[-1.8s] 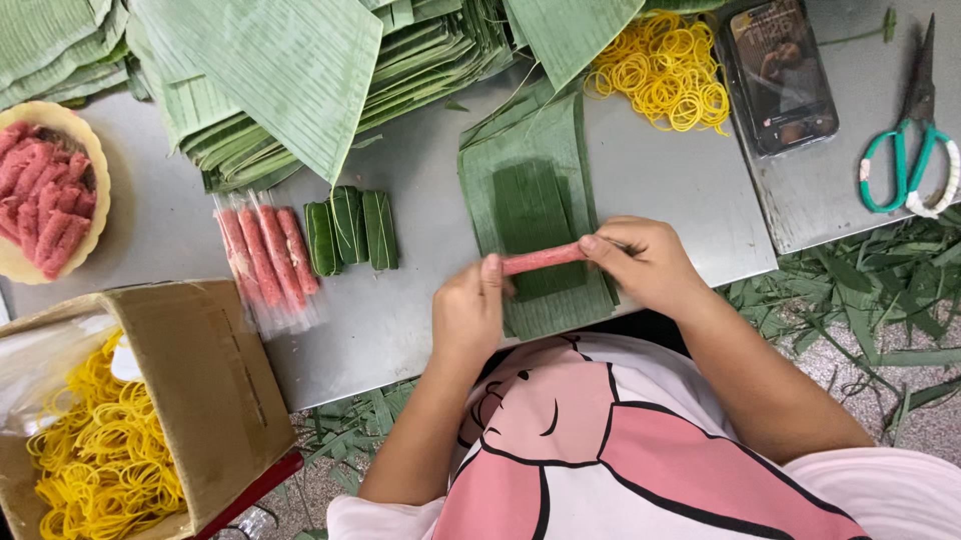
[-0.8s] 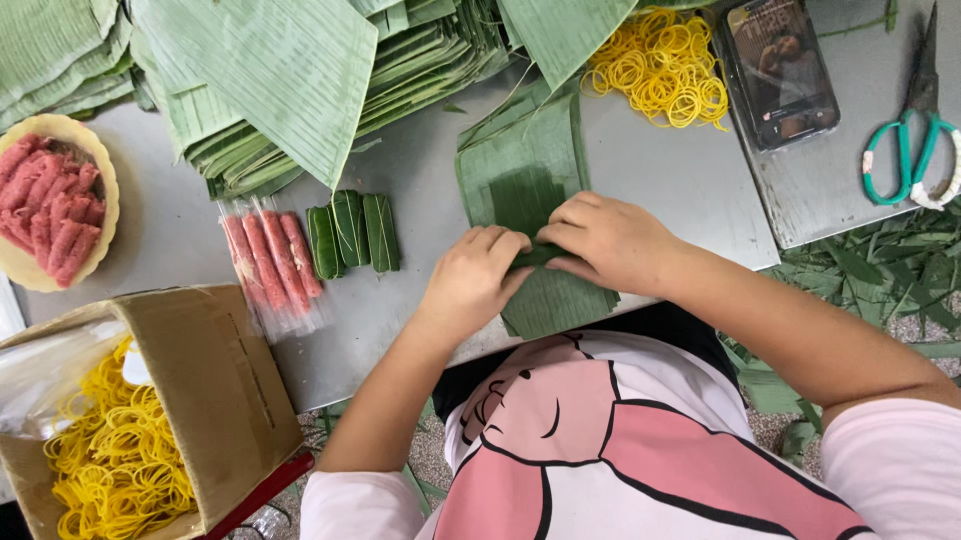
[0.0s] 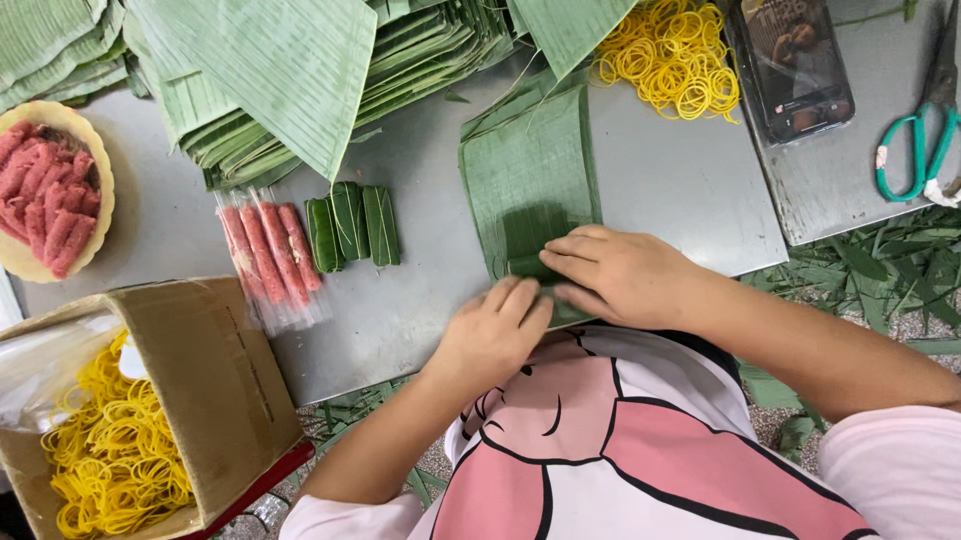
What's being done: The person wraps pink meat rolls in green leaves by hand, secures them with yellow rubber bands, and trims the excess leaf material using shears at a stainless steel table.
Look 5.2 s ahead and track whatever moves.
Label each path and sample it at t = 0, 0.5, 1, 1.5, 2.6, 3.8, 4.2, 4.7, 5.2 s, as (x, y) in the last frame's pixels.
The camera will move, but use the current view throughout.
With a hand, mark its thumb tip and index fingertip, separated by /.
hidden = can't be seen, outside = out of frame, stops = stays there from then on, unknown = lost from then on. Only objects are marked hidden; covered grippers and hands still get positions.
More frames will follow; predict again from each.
green banana leaf wrapper: (529, 207) (535, 221) (542, 228) (529, 217) (510, 214) (553, 321) (550, 318) (587, 297) (584, 296)
left hand: (535, 328)/(542, 298) (528, 237)/(519, 224) (529, 246)/(526, 220) (525, 229)/(513, 207) (521, 225)/(491, 188) (543, 331)/(560, 239) (526, 311)/(595, 288) (570, 331)/(573, 251) (594, 342)/(559, 243)
right hand: (562, 294)/(549, 257) (561, 274)/(545, 237) (552, 250)/(548, 221) (540, 235)/(536, 199) (543, 233)/(530, 180) (544, 347)/(533, 294) (545, 337)/(541, 307) (586, 258)/(570, 242) (577, 244)/(554, 239)

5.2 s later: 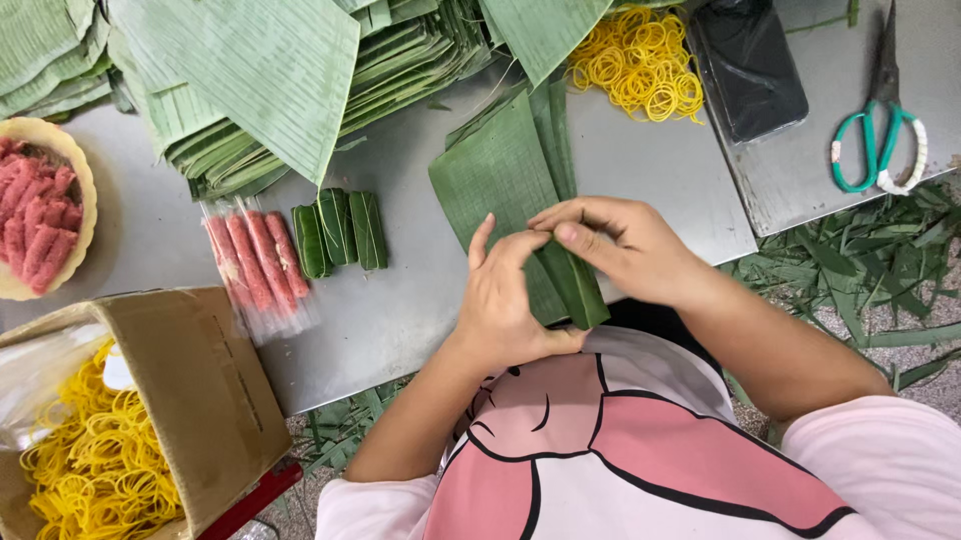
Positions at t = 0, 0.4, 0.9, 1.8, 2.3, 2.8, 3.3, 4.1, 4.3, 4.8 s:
green banana leaf wrapper: (572, 282) (530, 279) (520, 260) (422, 223) (501, 279) (540, 327) (304, 253) (312, 238) stops
yellow rubber band: hidden hidden (556, 240) (479, 275) (516, 303) (560, 330) hidden hidden hidden hidden
banana leaf with brown spot: (263, 69) (263, 69) (263, 69) (263, 69) (263, 69) (263, 69) (263, 69) (382, 179) (434, 183) (474, 170)
left hand: (584, 329)/(546, 231) (551, 325)/(496, 229) (510, 323)/(515, 201) (410, 255)/(457, 202) (546, 327)/(449, 230) (516, 406)/(515, 269) (341, 298)/(252, 229) (381, 236)/(382, 211) (441, 243)/(448, 217) (406, 230)/(446, 196)
right hand: (564, 231)/(541, 228) (655, 59)/(660, 45) (561, 235)/(561, 228) (549, 346)/(550, 319) (554, 290)/(518, 252) (569, 268)/(531, 249) (467, 173)/(454, 190) (497, 219)/(476, 215) (514, 192)/(505, 195) (539, 214)/(530, 194)

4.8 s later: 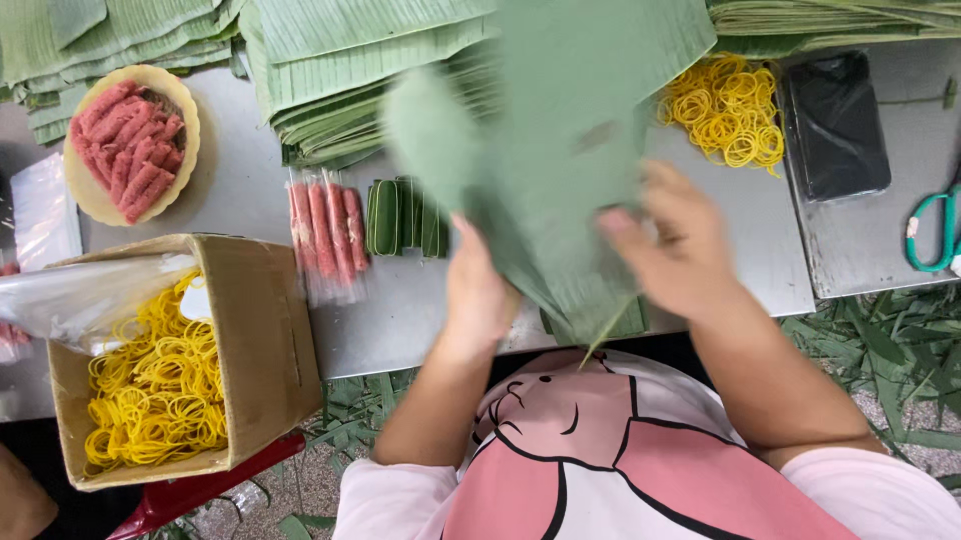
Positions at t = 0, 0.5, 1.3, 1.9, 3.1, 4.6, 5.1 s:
banana leaf with brown spot: (556, 172) (412, 212) (604, 300) (701, 264) (583, 352) (566, 220) (569, 220)
teal-handled shears: (937, 225) (937, 225) (796, 383) (842, 389) (921, 200) stops
pink meat roll in plastic: (302, 229) (302, 229) (302, 229) (302, 229) (302, 229) (302, 229) (323, 203)
left hand: (475, 221)/(516, 195) (432, 216)/(451, 189) (721, 289)/(719, 256) (760, 318)/(785, 264) (598, 322)/(608, 315) (322, 205)/(310, 222) (337, 204)/(313, 197)
right hand: (607, 224)/(602, 203) (861, 154)/(909, 135) (766, 396)/(746, 351) (799, 395)/(783, 391) (593, 312)/(605, 283) (576, 275)/(549, 256) (578, 275)/(552, 255)

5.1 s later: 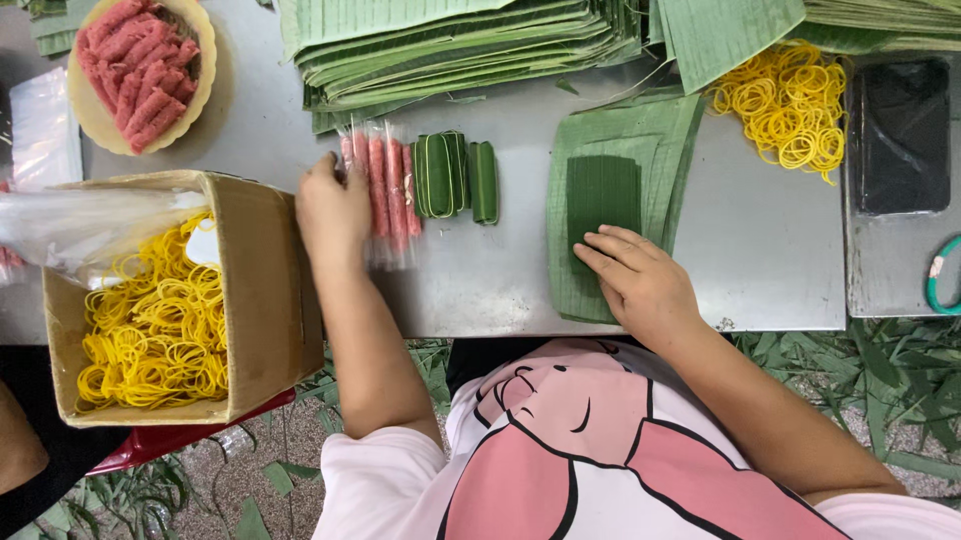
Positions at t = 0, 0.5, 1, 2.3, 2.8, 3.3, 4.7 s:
banana leaf with brown spot: (604, 213) (600, 211) (605, 213) (615, 187) (606, 251) (612, 239) hidden
pink meat roll in plastic: (345, 162) (518, 226) (597, 251) hidden hidden hidden hidden
green banana leaf wrapper: (610, 210) (610, 210) (610, 210) (610, 210) (630, 211) (624, 226) (622, 201)
left hand: (356, 165)/(331, 154) (487, 229)/(488, 206) (553, 244)/(537, 262) (605, 230)/(616, 197) (573, 324)/(590, 301) (608, 236)/(602, 230) (599, 223)/(607, 181)
right hand: (604, 271)/(581, 248) (607, 276)/(591, 236) (627, 251)/(641, 271) (642, 229)/(631, 200) (631, 312)/(630, 259) (635, 268)/(636, 238) (635, 226)/(628, 187)

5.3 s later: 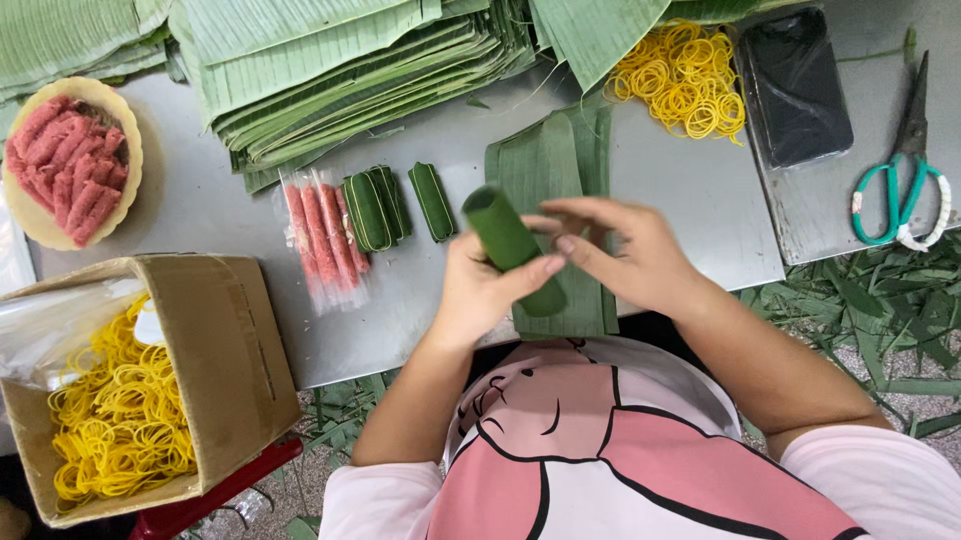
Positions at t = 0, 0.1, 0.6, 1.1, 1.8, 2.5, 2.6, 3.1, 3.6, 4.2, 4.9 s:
green banana leaf wrapper: (514, 251) (513, 250) (557, 266) (556, 308) (592, 295) (591, 301) (586, 301) (587, 287) (510, 266) (527, 236) (535, 257)
yellow rubber band: hidden hidden hidden hidden hidden hidden hidden hidden (551, 261) (515, 243) (532, 266)
left hand: (555, 268)/(553, 234) (545, 256)/(533, 230) (545, 339)/(533, 200) (543, 313)/(582, 234) (578, 362)/(576, 247) (572, 350)/(566, 244) (576, 343)/(562, 240) (601, 332)/(563, 242) (484, 324)/(526, 213) (520, 279)/(532, 204) (568, 312)/(494, 199)
right hand: (553, 262)/(539, 200) (560, 279)/(550, 220) (572, 325)/(555, 237) (551, 319)/(541, 285) (603, 241)/(582, 224) (588, 259)/(577, 249) (573, 257)/(566, 244) (616, 83)/(622, 80) (575, 229)/(561, 235) (534, 299)/(535, 281) (574, 290)/(534, 256)

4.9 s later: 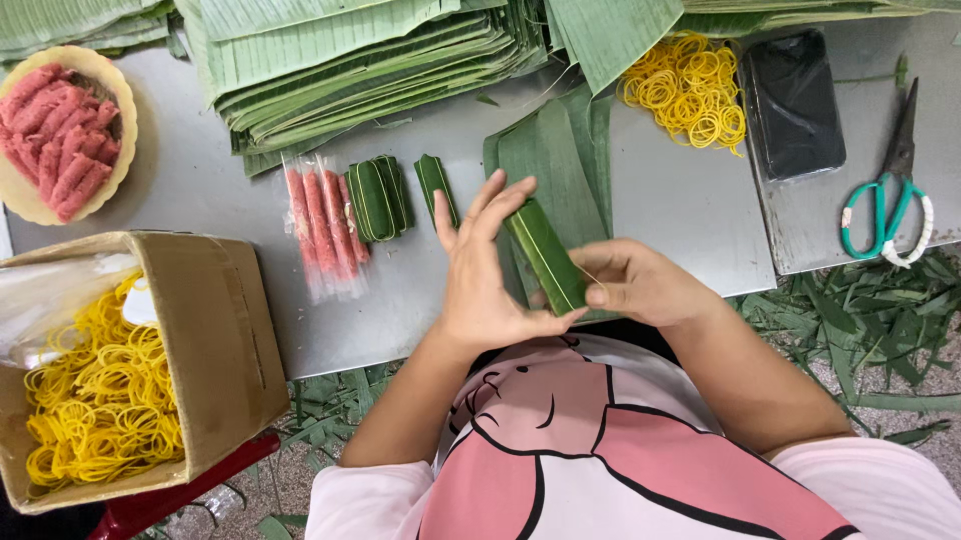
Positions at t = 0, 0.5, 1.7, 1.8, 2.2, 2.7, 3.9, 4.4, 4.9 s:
teal-handled shears: (893, 181) (893, 181) (893, 181) (893, 181) (893, 181) (893, 181) (792, 373) (819, 390) (822, 391)
green banana leaf wrapper: (545, 256) (541, 304) (411, 194) (411, 181) (438, 178) (471, 174) stops
yellow rubber band: (547, 264) (549, 300) (403, 188) hidden hidden hidden hidden hidden hidden
bunch of long banana leaves: hidden hidden hidden (677, 4) (662, 151) (622, 98) (761, 269) (797, 336) (792, 345)
left hand: (582, 312)/(516, 194) (536, 374)/(557, 242) (421, 198)/(380, 172) (438, 192)/(376, 149) (534, 142)/(508, 84) (572, 163)/(565, 148) (701, 236)/(713, 212) (780, 291)/(768, 274) (792, 321)/(765, 307)
right hand: (586, 290)/(544, 255) (580, 261)/(556, 272) unknown

